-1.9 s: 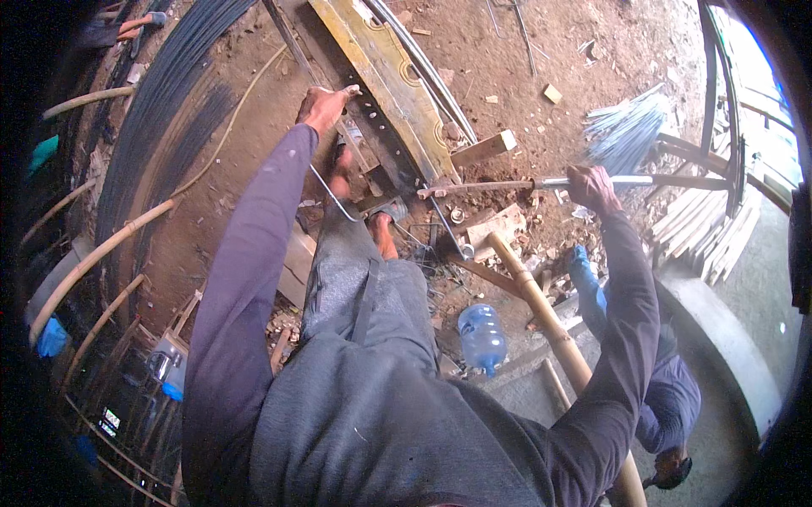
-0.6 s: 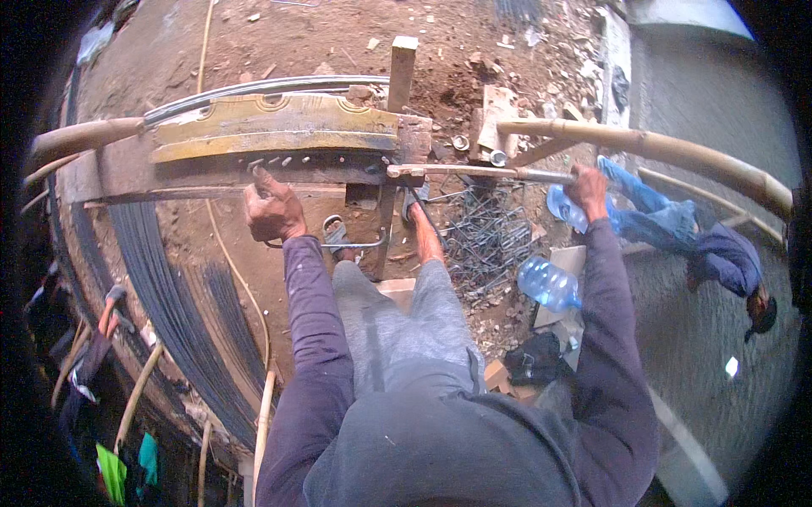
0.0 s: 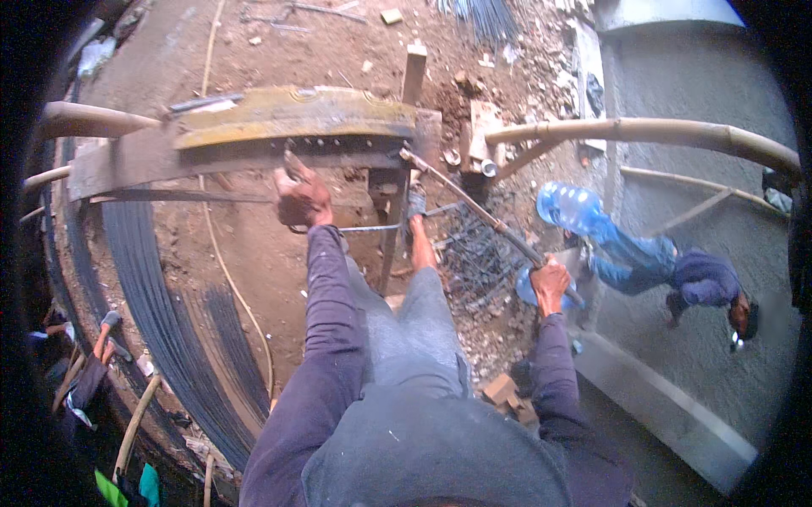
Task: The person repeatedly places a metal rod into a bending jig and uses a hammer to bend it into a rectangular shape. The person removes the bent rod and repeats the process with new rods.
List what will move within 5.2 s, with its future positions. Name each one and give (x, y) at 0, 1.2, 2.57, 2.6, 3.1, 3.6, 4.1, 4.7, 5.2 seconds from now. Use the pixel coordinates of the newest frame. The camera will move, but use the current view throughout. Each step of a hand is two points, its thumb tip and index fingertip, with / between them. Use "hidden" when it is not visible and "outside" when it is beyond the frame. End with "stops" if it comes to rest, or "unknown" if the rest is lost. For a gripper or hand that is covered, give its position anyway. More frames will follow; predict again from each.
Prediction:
rusty bending lever with chrome handle: (485, 215) (478, 211) (466, 226) (465, 229) (495, 196) (498, 200) (500, 178) (487, 155) (484, 158)
thin steel rod: (287, 203) (281, 209) (284, 209) (281, 198) (328, 191) (312, 230) (315, 230) (297, 243) (303, 244)
left hand: (290, 154)/(294, 174) (365, 211)/(389, 221) (309, 203)/(311, 207) (289, 199)/(287, 201) (326, 154)/(336, 168) (320, 149)/(321, 157) (293, 238)/(317, 252) (281, 249)/(301, 252) (291, 238)/(307, 244)
right hand: (536, 266)/(544, 265) (524, 257)/(530, 246) (524, 273)/(529, 267) (522, 272)/(527, 266) (498, 257)/(511, 264) (493, 268)/(508, 276) (515, 239)/(529, 244) (519, 214)/(530, 214) (519, 205)/(524, 198)

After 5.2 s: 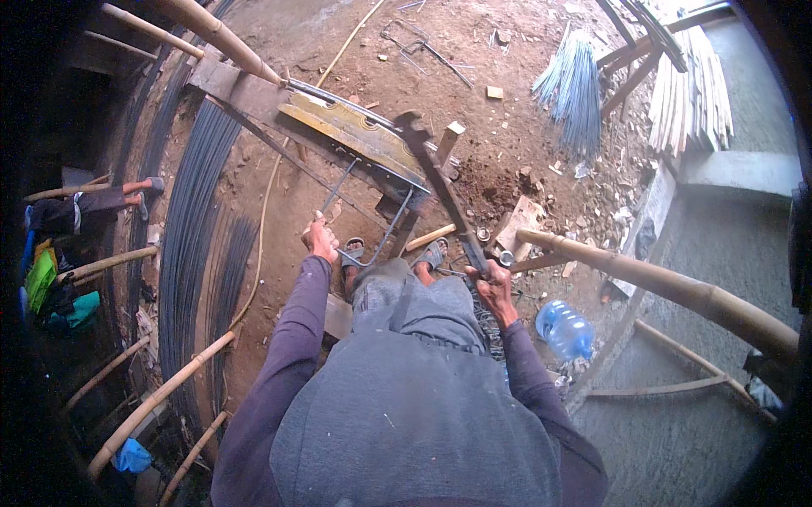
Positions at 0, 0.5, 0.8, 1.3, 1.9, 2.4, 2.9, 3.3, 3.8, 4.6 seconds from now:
rusty bending lever with chrome handle: (462, 226) (350, 248) (351, 242) (361, 230) (486, 221) (492, 229) (514, 159) (502, 148) (504, 163) (510, 170)
left hand: (315, 210)/(323, 220) (311, 208)/(320, 218) (314, 210)/(324, 220) (323, 216)/(328, 226) (380, 166)/(336, 167) (380, 169)/(336, 168) (388, 172)/(333, 169) stops
right hand: (468, 272)/(479, 271) (406, 245)/(399, 231) (407, 232)/(397, 221) (411, 237)/(404, 228) (518, 276)/(527, 275) (526, 271)/(536, 270) (542, 134)/(554, 134) (530, 117)/(530, 114) (538, 141)/(540, 140) (539, 141)/(550, 146)

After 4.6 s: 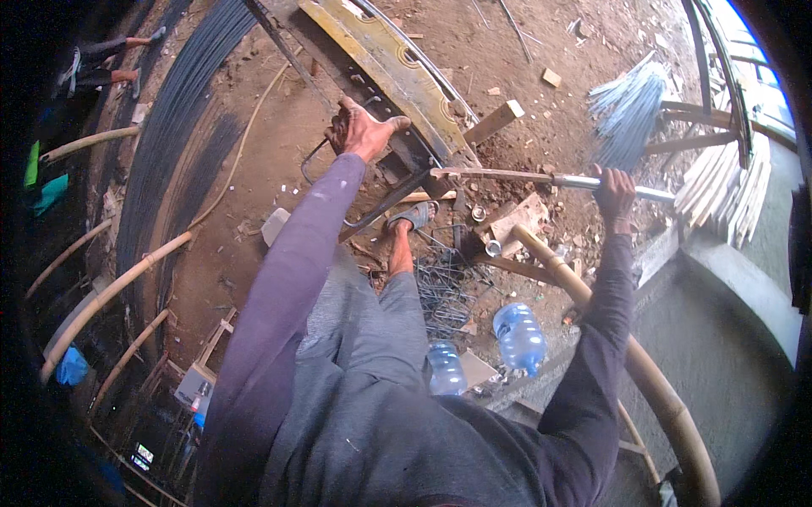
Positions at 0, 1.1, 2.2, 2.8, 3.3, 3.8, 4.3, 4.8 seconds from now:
rusty bending lever with chrome handle: (551, 179) (438, 258) (440, 288) (434, 307) (351, 318) (386, 285) (383, 313) (430, 306)
thin steel rod: (312, 152) (362, 119) (358, 123) (326, 121) (439, 173) hidden hidden hidden
left hand: (407, 125)/(336, 97) (418, 115)/(355, 92) (396, 108)/(375, 93) (345, 100)/(349, 105) (430, 172)/(428, 171) (449, 348)/(467, 321) (462, 200)/(471, 195) (488, 173)/(484, 169)
right hand: (596, 165)/(606, 178) (435, 306)/(436, 312) (438, 321)/(443, 325) (389, 320)/(384, 327) (323, 330)/(328, 332) (316, 324)/(317, 326) (365, 320)/(368, 328) (400, 323)/(398, 332)

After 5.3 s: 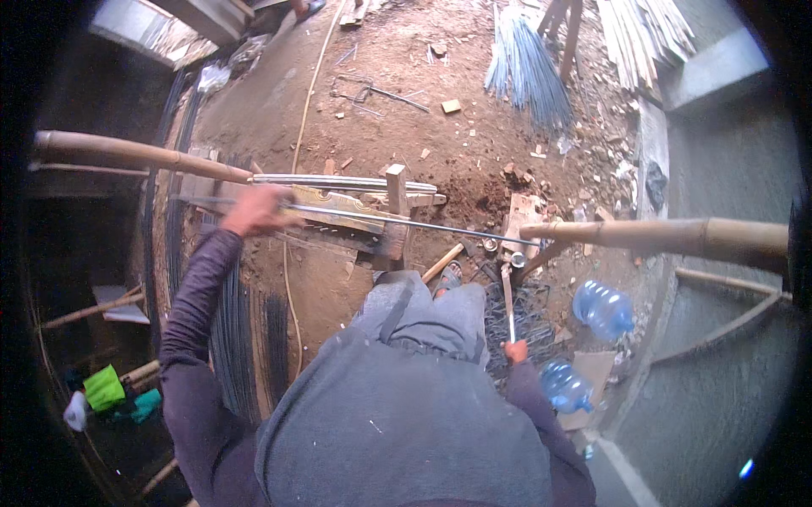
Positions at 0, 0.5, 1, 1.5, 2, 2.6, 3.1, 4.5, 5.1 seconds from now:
rusty bending lever with chrome handle: (510, 313) (468, 327) (445, 353) (462, 318) (466, 310) (459, 300) (478, 281) (484, 212) (455, 169)
thin steel rod: (355, 214) (309, 203) (293, 213) (285, 212) (290, 219) (296, 219) (299, 222) (307, 229) (311, 232)
left hand: (300, 216)/(292, 205) (298, 205)/(301, 205) (309, 221)/(308, 217) (305, 220)/(304, 216) (298, 226)/(305, 219) (274, 211)/(270, 220) (266, 204)/(268, 215) (260, 204)/(257, 212) (256, 204)/(263, 212)
right hand: (505, 341)/(513, 347) (453, 360)/(462, 367) (436, 377)/(444, 384) (450, 358)/(461, 365) (457, 361)/(469, 372) (467, 344)/(482, 347) (513, 326)/(521, 320) (524, 187)/(520, 184) (468, 123)/(461, 122)

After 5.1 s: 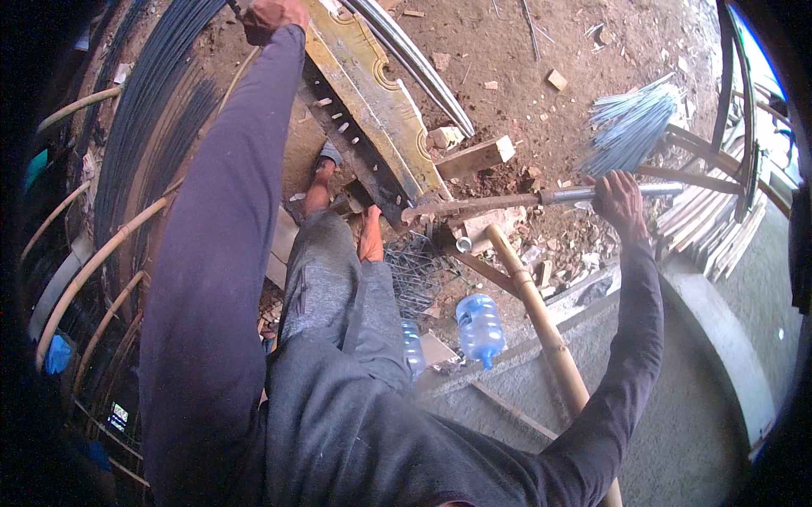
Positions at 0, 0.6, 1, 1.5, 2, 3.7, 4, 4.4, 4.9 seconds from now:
rusty bending lever with chrome handle: (539, 198) (526, 195) (529, 197) (527, 210) (526, 206) (383, 295) (423, 270) (479, 270) (476, 299)
thin steel rod: (313, 79) (298, 63) (305, 62) (305, 52) (301, 49) (304, 52) (321, 67) (297, 58) (406, 102)
left hand: outside/(273, 4) outside outside outside outside (309, 70)/(300, 63) (398, 195)/(385, 174) (389, 178)/(385, 170) (481, 118)/(477, 91)
right hand: (600, 187)/(599, 183) (579, 187)/(579, 182) (584, 191)/(584, 187) (578, 212)/(577, 207) (576, 207)/(577, 206) (384, 336)/(384, 339) (392, 309)/(394, 321) (448, 312)/(454, 317) (439, 332)/(441, 338)

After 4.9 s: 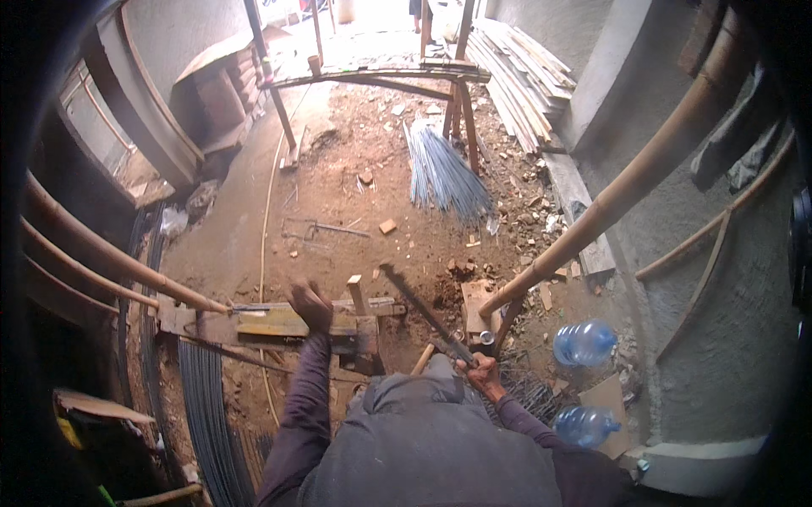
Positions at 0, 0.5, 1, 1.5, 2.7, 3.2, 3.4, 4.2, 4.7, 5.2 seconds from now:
rusty bending lever with chrome handle: (440, 327) (417, 273) (415, 276) (430, 286) (429, 308) (439, 306) (442, 286) (476, 236) (425, 293) (400, 268)
thin steel rod: (294, 304) (181, 223) (306, 290) (359, 338) (397, 338) (389, 341) (393, 338) (403, 342) (378, 340) (375, 339)
left hand: (310, 284)/(302, 280) (106, 187)/(98, 187) (178, 244)/(174, 245) (279, 342)/(281, 342) (296, 347)/(296, 345) stops
right hand: (458, 362)/(472, 364) (409, 318)/(414, 312) (405, 318)/(411, 297) (451, 324)/(458, 322) (455, 333)/(456, 327) (465, 330)/(468, 323) (464, 315)/(472, 312) (474, 250)/(486, 253) (443, 286)/(450, 279) (405, 246)/(405, 239)

